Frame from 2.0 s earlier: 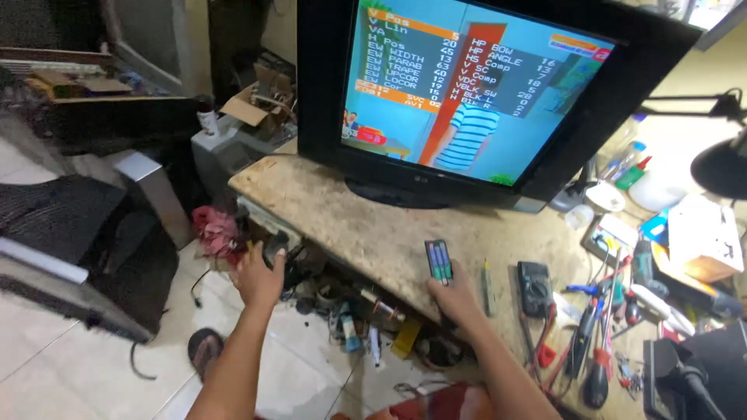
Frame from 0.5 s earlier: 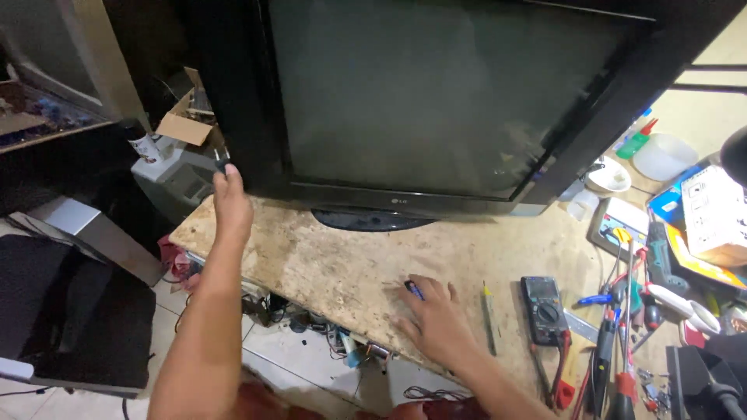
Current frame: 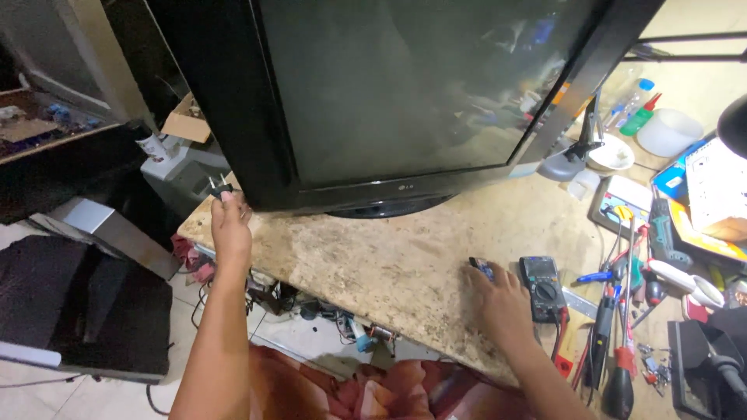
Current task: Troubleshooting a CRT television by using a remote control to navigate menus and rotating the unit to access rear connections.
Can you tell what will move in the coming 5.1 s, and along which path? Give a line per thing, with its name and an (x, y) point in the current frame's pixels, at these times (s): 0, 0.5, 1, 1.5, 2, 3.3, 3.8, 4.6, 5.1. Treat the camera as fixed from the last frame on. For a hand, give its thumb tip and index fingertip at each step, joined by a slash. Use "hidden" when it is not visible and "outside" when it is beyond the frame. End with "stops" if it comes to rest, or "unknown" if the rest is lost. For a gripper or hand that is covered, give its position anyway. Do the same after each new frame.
black LG CRT television: (403, 99) (403, 116) stops
black remote control: (484, 274) (499, 298) stops
black power cord with plug: (222, 190) (233, 290) (253, 283) (255, 280) (260, 270) (252, 274) stops
left hand: (224, 197)/(240, 200) (236, 299)/(231, 289) (253, 287)/(249, 278) (254, 285)/(249, 279) (263, 272)/(255, 270) (236, 358)/(234, 363) (249, 382)/(239, 376) (240, 358)/(237, 355) (247, 370)/(240, 358)
right hand: (481, 297)/(471, 268) (422, 332)/(433, 309) (423, 321)/(437, 305) (424, 319)/(437, 303) (421, 321)/(438, 302) (418, 316)/(431, 292) (419, 317)/(435, 293) stops

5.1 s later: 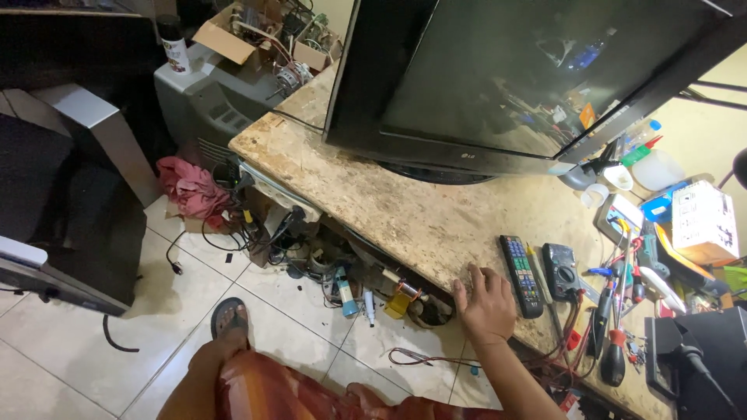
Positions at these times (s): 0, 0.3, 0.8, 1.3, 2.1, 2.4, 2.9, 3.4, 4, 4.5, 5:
black LG CRT television: (508, 84) (508, 84) (508, 84) (508, 84) (508, 84) (508, 84) (508, 84) (480, 60) (476, 75) (507, 105) (561, 118)
left hand: (242, 319)/(232, 308) (250, 344)/(237, 305) (241, 313)/(220, 337) (238, 338)/(235, 346) (303, 403)/(288, 398) (309, 398)/(295, 397) (322, 378)/(316, 371) (286, 98)/(300, 102) (341, 183)/(347, 176) (471, 293)/(470, 270) (523, 296)/(528, 288)
right hand: (458, 279)/(473, 264) (459, 280)/(472, 264) (457, 283)/(470, 268) (456, 281)/(471, 268) (458, 280)/(475, 273) (461, 285)/(478, 278) (460, 286)/(478, 278) (461, 289)/(478, 275) (454, 289)/(472, 272) (452, 298)/(474, 279) (594, 238)/(607, 224)

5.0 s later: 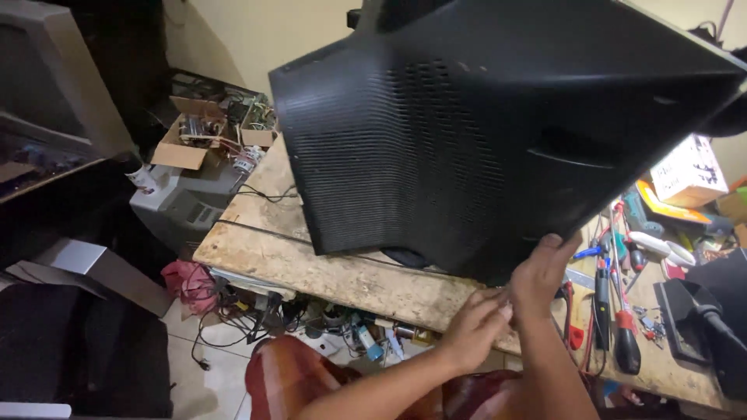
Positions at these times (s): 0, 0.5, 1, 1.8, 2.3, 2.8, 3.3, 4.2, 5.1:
black LG CRT television: (473, 134) (489, 124) (467, 115) (389, 144) stops
black AV cable with metal connectors: (266, 194) (266, 194) (266, 194) (318, 285) (322, 307) (318, 303) (316, 298) (319, 299) (312, 291)
left hand: (506, 314)/(513, 300) (288, 247)/(271, 218) (313, 266)/(311, 245) (323, 291)/(322, 292) (340, 328)/(342, 310) (287, 318)/(288, 308) (287, 320)/(287, 311) (295, 321)/(294, 313) (293, 333)/(290, 319)
right hand: (555, 239)/(566, 218) (625, 175)/(609, 166) (629, 138)/(606, 158) (367, 258)/(370, 264) (357, 256)/(354, 266) (356, 257)/(352, 263) (366, 254)/(359, 256) (380, 259)/(371, 265) (375, 269)/(371, 261)

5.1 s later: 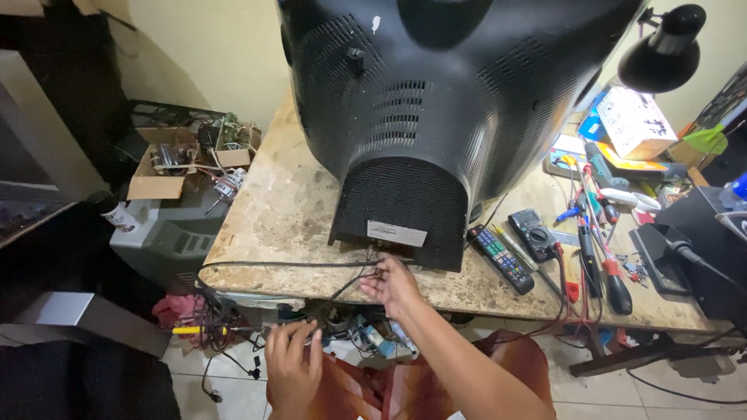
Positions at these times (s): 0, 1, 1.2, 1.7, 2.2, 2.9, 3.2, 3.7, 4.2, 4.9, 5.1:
black AV cable with metal connectors: (353, 281) (350, 297) (348, 300) (352, 299) (356, 286) (356, 281) (355, 276) stops
left hand: (319, 337)/(314, 324) (328, 363)/(324, 355) (329, 368)/(324, 360) (328, 367)/(327, 363) stops
right hand: (384, 262)/(377, 256) (352, 279)/(350, 282) (356, 279)/(348, 284) (362, 275)/(356, 275) (369, 262)/(368, 265) (370, 256)/(371, 260) (372, 251)/(370, 256) stops

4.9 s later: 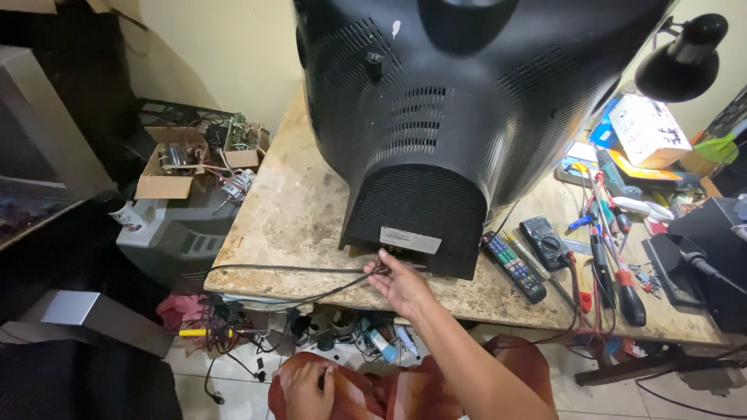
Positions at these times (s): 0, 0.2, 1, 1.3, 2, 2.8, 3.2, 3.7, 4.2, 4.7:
black AV cable with metal connectors: (362, 278) (362, 277) (366, 276) (367, 277) (371, 275) (361, 287) (370, 271) (372, 265) (380, 283) (370, 285)
left hand: (329, 372)/(331, 370) (329, 372)/(331, 371) (330, 370)/(333, 368) (331, 374)/(333, 372) (332, 372)/(331, 370) (338, 329)/(335, 314) (366, 268)/(355, 260) (369, 261)/(362, 259) (387, 290)/(380, 278) (358, 298)/(353, 291)
right hand: (382, 252)/(374, 258) (380, 255)/(376, 259) (396, 269)/(386, 266) (394, 271)/(387, 266) (395, 262)/(388, 264) (379, 283)/(371, 279) (370, 274)/(369, 261) (370, 277)/(375, 252) (391, 269)/(383, 271) (389, 263)/(385, 270)

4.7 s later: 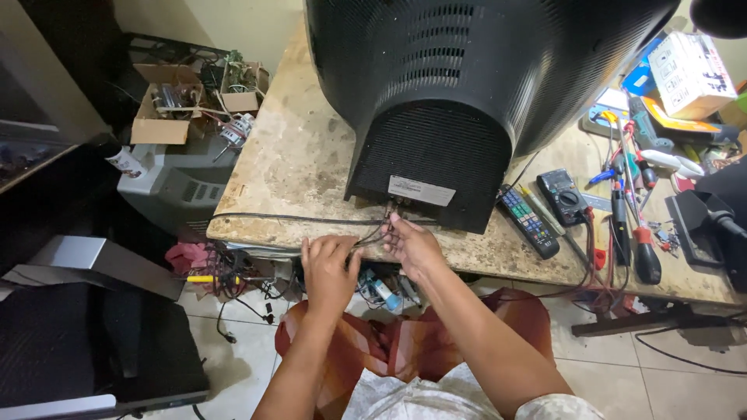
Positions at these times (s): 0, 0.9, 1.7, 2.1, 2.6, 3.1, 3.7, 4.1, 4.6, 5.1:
black LG CRT television: (461, 91) (461, 91) (461, 91) (461, 91) (461, 91) (523, 29) (547, 33) (507, 69) (501, 77) (401, 106)
black AV cable with metal connectors: (373, 237) (379, 240) (380, 241) (380, 241) (391, 235) (391, 235) (391, 235) (391, 235) (391, 235) (226, 190)
left hand: (361, 250)/(356, 242) (363, 257)/(362, 249) (361, 257)/(362, 249) (362, 257)/(363, 248) (389, 267)/(376, 254) (481, 230)/(449, 204) (464, 225)/(428, 202) (407, 220)/(356, 210) (339, 176)/(289, 182) (199, 253)/(183, 256)
right hand: (394, 215)/(389, 222) (393, 209)/(394, 218) (394, 208)/(392, 216) (397, 208)/(390, 212) (480, 236)/(463, 259) (627, 98)/(609, 104) (636, 86)/(609, 88) (593, 132)/(596, 129) (553, 194)/(566, 181) (476, 222)/(482, 206)

